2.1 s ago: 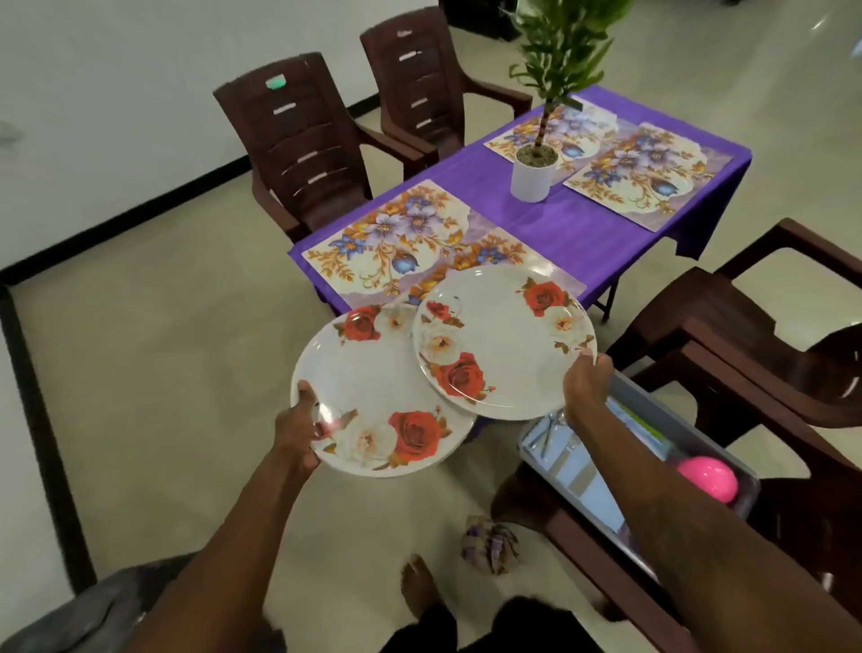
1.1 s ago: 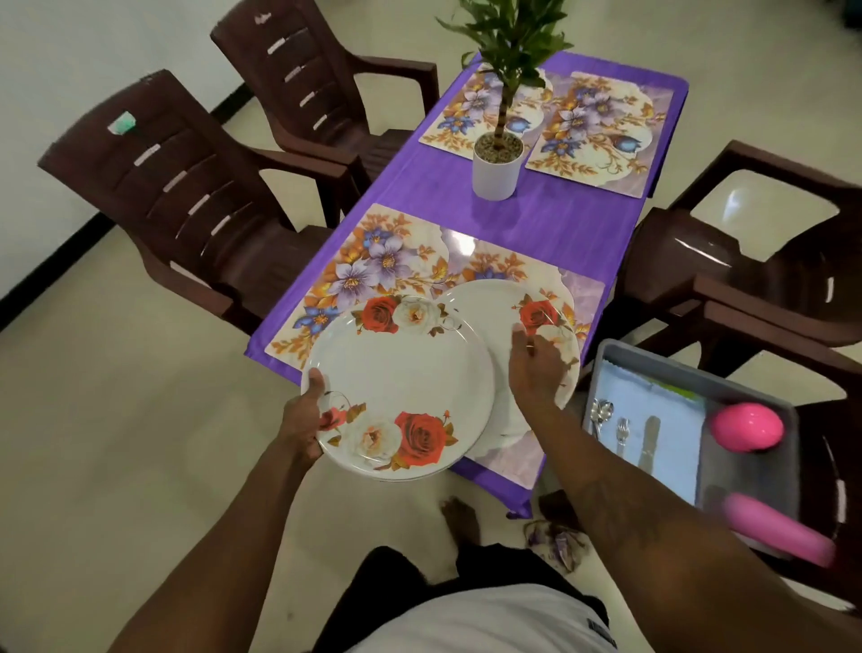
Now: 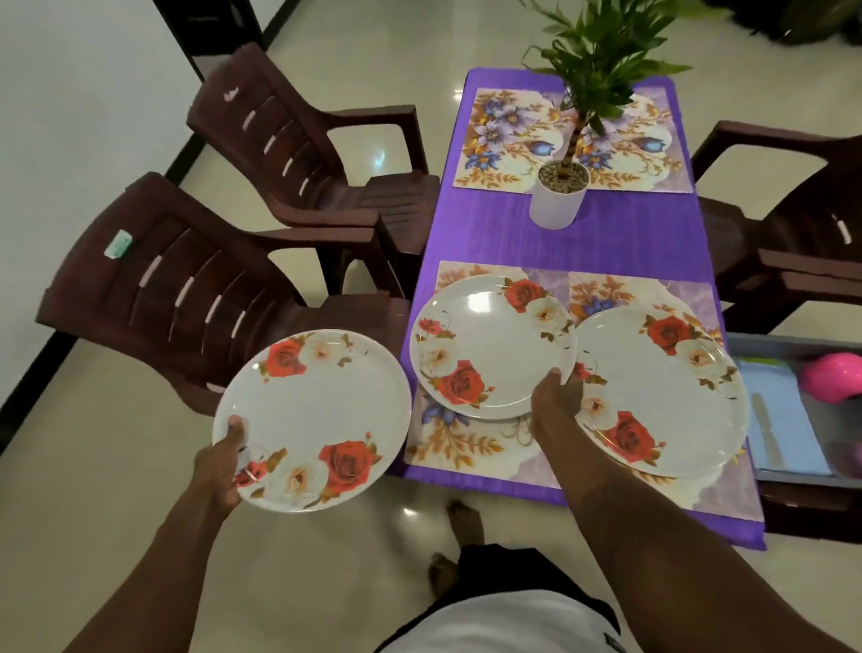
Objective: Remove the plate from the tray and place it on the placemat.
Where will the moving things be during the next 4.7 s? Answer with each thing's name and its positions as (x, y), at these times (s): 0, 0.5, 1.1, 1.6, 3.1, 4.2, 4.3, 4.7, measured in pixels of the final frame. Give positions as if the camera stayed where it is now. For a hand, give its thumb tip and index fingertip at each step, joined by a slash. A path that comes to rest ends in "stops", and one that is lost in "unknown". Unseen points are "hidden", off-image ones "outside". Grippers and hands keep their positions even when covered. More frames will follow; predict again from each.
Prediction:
white plate with rose pattern: (493, 346) (493, 326) (485, 299) stops
white plate with rose pattern: (312, 420) (371, 366) (390, 354) (291, 342) (126, 170) (263, 58) (279, 50) (330, 23)
left hand: (244, 409)/(253, 428) (307, 346)/(322, 362) (324, 331)/(339, 347) (203, 311)/(227, 328) (58, 116)/(86, 136) (233, 5)/(248, 22) outside/(267, 18) outside
right hand: (558, 367)/(567, 367) (542, 340)/(561, 345) (484, 294)/(483, 313) (350, 312)/(356, 325) (157, 157)/(159, 170) (283, 48)/(283, 62) (298, 43)/(297, 57) (343, 23)/(339, 33)

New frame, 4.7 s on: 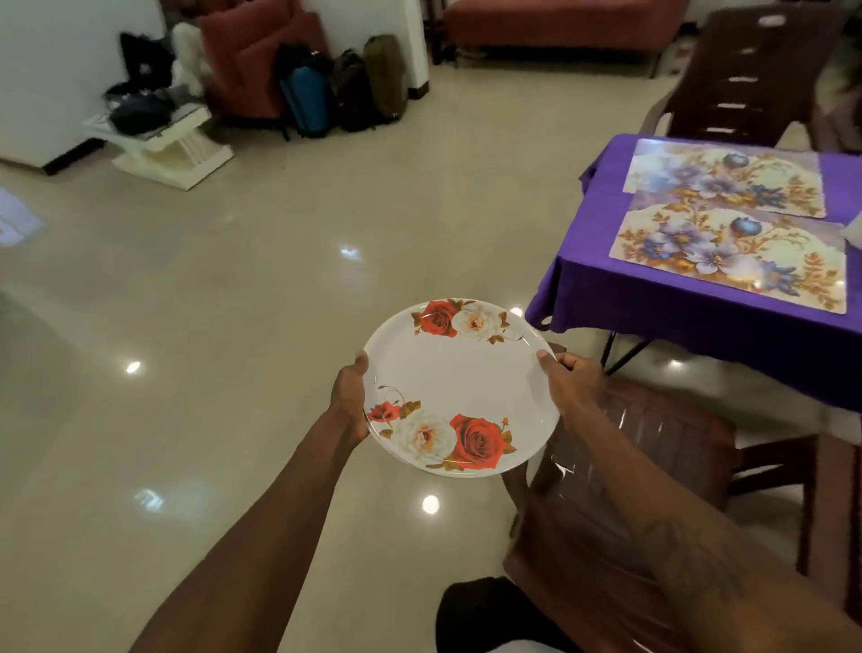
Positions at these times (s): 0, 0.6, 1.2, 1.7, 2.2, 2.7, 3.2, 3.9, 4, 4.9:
white plate with rose pattern: (461, 386) (514, 271) (654, 246) (706, 253) (714, 263) (703, 270) stops
white plate with rose pattern: hidden (457, 277) (516, 201) (600, 190) (650, 185) (682, 194) (703, 209) (706, 214) (707, 215) (713, 203)
left hand: (364, 356)/(385, 367) (429, 211)/(436, 235) (489, 138)/(490, 161) (594, 110)/(587, 142) (662, 95)/(649, 138) (699, 106)/(686, 130) (714, 133)/(707, 142) (704, 144)/(708, 146) (701, 146)/(715, 148) (665, 159)/(696, 159)
right hand: (541, 353)/(540, 370) (582, 258)/(569, 268) (667, 251)/(670, 268) (702, 251)/(701, 269) (717, 256)/(729, 266) (716, 163)/(713, 173) (679, 180)/(698, 183) (678, 173)/(697, 179) (677, 171)/(700, 177) (672, 165)/(693, 181)

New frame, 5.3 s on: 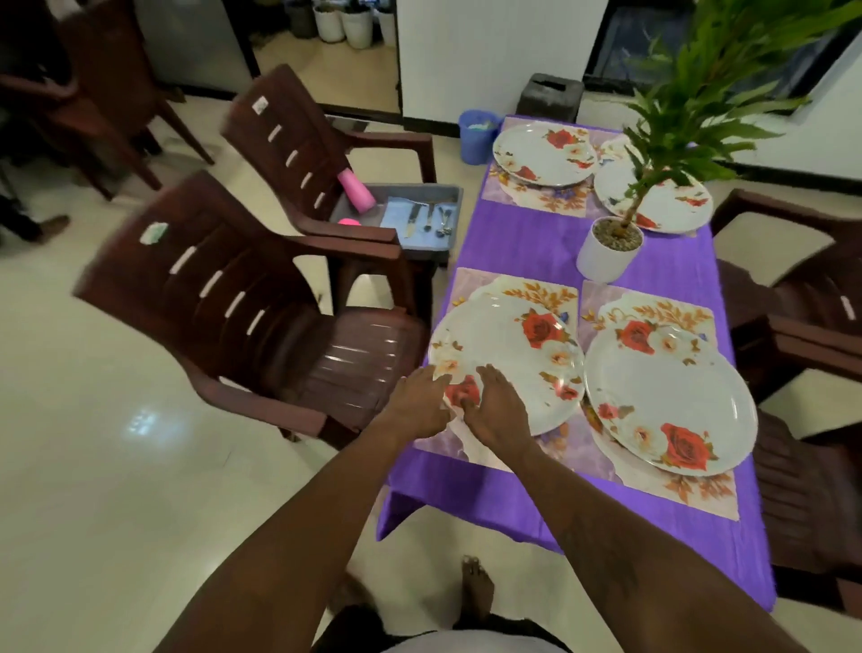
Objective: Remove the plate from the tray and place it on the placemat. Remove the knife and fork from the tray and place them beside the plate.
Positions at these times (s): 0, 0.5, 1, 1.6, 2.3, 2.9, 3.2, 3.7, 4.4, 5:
steel table knife: (411, 221) (411, 221) (411, 221) (411, 221) (411, 221) (411, 221) (411, 221) (411, 221) (405, 222) (395, 143)
left hand: (446, 410)/(444, 375) (250, 395)/(251, 355) (177, 311)/(183, 274) (185, 213)/(204, 187) (200, 131)/(222, 118) (292, 103)/(309, 101) (357, 149)/(362, 150) (407, 213)/(416, 219) (403, 219)/(410, 224) (394, 148)/(387, 146)
right hand: (454, 392)/(476, 370) (278, 377)/(298, 356) (199, 292)/(219, 281) (198, 201)/(214, 202) (213, 123)/(228, 132) (300, 109)/(310, 119) (352, 158)/(356, 167) (393, 207)/(393, 211) (387, 208)/(388, 211) (390, 146)/(391, 147)

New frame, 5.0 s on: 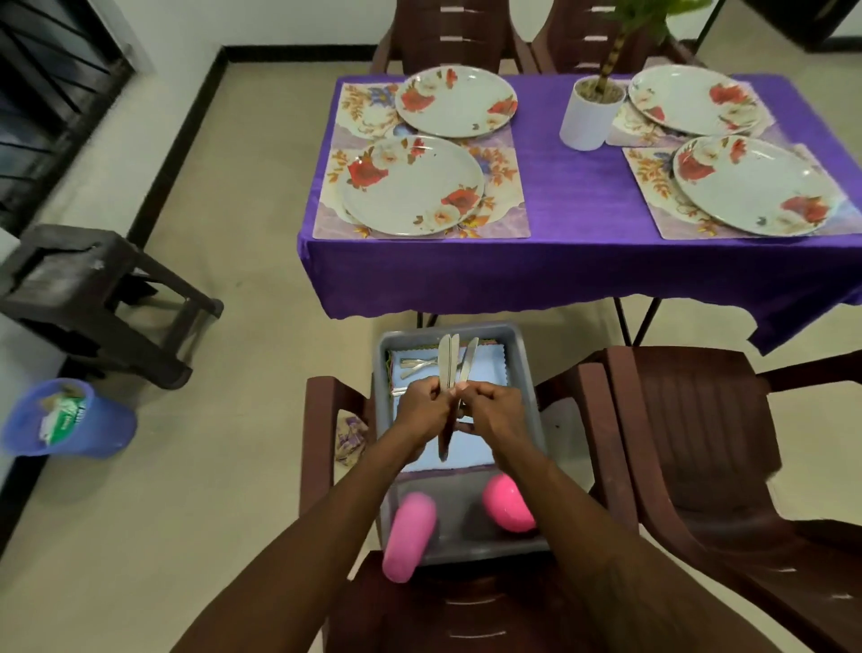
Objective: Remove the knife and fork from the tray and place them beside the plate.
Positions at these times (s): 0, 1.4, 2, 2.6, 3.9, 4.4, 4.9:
steel table knife: (466, 366) (350, 266) (340, 226) (328, 210) (331, 198) stops
steel table knife: hidden hidden hidden hidden (273, 313) (180, 330) (140, 215)
steel table knife: (446, 384) (324, 278) (315, 274) (318, 275) (267, 327) (159, 338) (103, 246)
left hand: (456, 385)/(455, 399) (340, 278)/(333, 273) (326, 274)/(319, 271) (331, 274)/(323, 269) (283, 315)/(293, 311) (174, 324)/(179, 326) (128, 243)/(134, 243)
right hand: (460, 389)/(454, 392) (353, 292)/(353, 295) (336, 243)/(348, 243) (324, 226)/(329, 224) (284, 302)/(282, 307) (192, 302)/(197, 307) (166, 209)/(175, 217)

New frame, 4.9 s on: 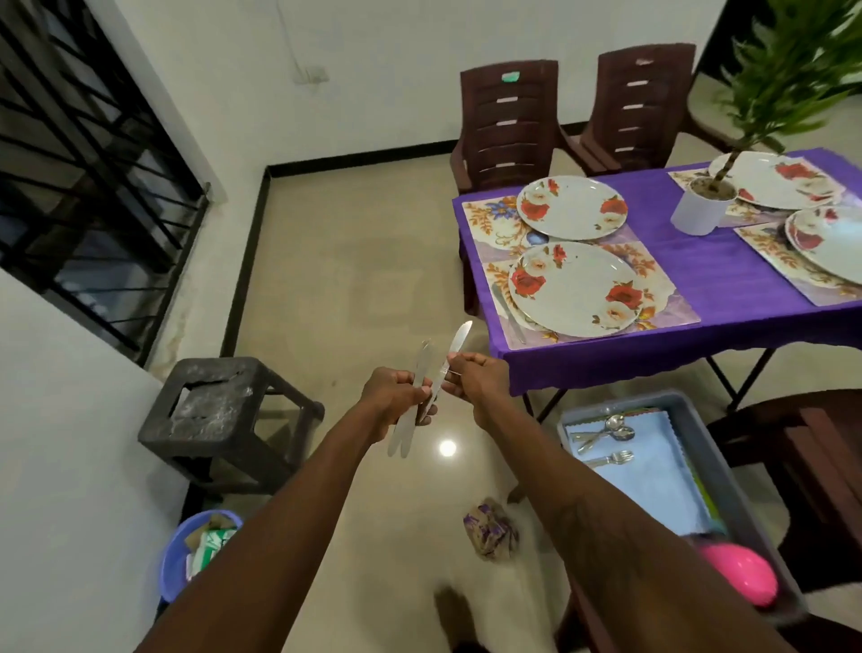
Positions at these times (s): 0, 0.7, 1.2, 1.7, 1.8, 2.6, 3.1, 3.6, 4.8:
steel table knife: (446, 369) (467, 245) (505, 265) (498, 232) stops
steel table knife: hidden hidden hidden hidden hidden (430, 88) (449, 65) (513, 44) (729, 35)
steel table knife: (411, 400) (426, 227) (452, 193) (476, 195) (475, 188) (424, 83) (447, 58) (512, 39) (726, 33)
left hand: (427, 393)/(428, 392) (434, 229)/(434, 228) (461, 191)/(460, 192) (483, 195)/(482, 197) (483, 188)/(482, 191) (428, 82)/(431, 85) (452, 53)/(455, 59) (514, 38)/(515, 43) (729, 30)/(729, 36)
right hand: (451, 357)/(451, 362) (463, 241)/(464, 243) (490, 246)/(487, 259) (486, 210)/(485, 213) (489, 197)/(480, 201) (430, 78)/(430, 82) (456, 52)/(455, 55) (518, 34)/(515, 38) (735, 25)/(734, 28)

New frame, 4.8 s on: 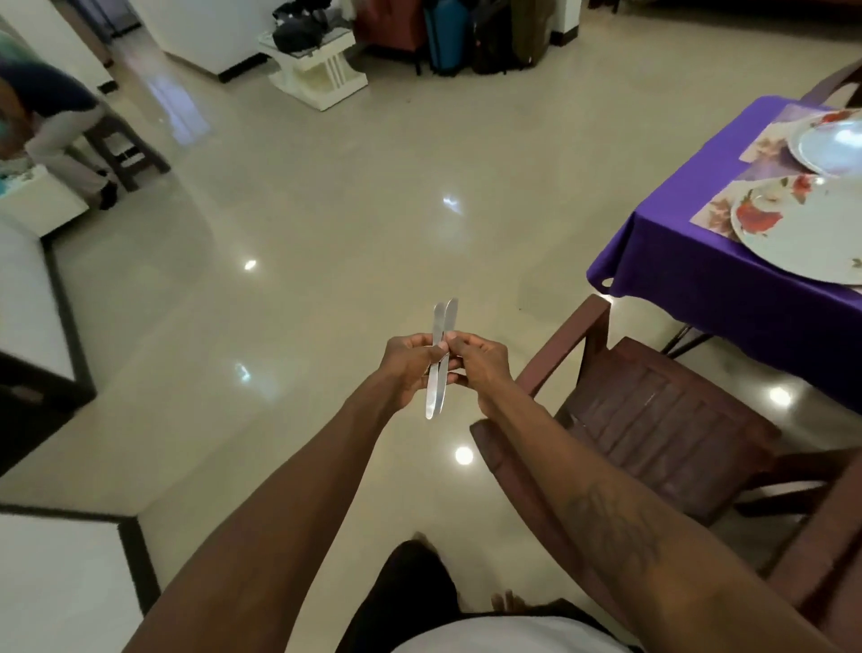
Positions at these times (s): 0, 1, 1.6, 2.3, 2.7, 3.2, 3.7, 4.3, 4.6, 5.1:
steel table knife: (446, 353) (655, 201) (809, 208) outside outside outside stops
steel table knife: (435, 361) (628, 193) (752, 191) outside outside (832, 155) (776, 134) (780, 124) (777, 128) (787, 100)
left hand: (445, 352)/(447, 351) (640, 191)/(638, 195) (765, 188)/(762, 194) outside outside (845, 153)/(845, 163) (766, 124)/(769, 125) (797, 109)/(794, 113) (796, 110)/(788, 114) (791, 89)/(791, 95)
right hand: (447, 339)/(442, 342) (652, 203)/(656, 194) (799, 215)/(810, 210) outside outside outside (782, 151)/(784, 152) (770, 142)/(766, 143) (767, 145)/(768, 152) (782, 103)/(783, 101)

